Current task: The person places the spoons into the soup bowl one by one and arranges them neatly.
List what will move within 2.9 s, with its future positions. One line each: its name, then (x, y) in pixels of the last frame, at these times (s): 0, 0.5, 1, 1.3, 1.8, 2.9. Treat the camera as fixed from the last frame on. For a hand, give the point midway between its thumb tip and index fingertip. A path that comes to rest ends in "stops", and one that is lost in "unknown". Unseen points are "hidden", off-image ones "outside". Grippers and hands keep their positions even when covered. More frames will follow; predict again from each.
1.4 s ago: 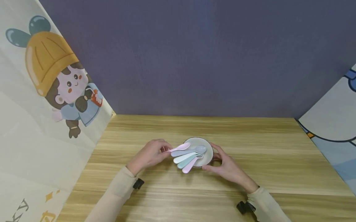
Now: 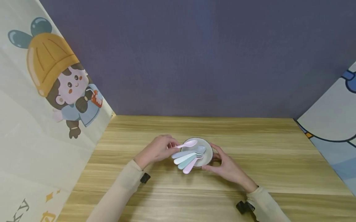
pink plastic spoon: (185, 145) (187, 145) (189, 146) (191, 146) (193, 147) (191, 149)
left hand: (181, 150) (183, 149) (185, 149) (187, 149) (189, 150) (182, 146)

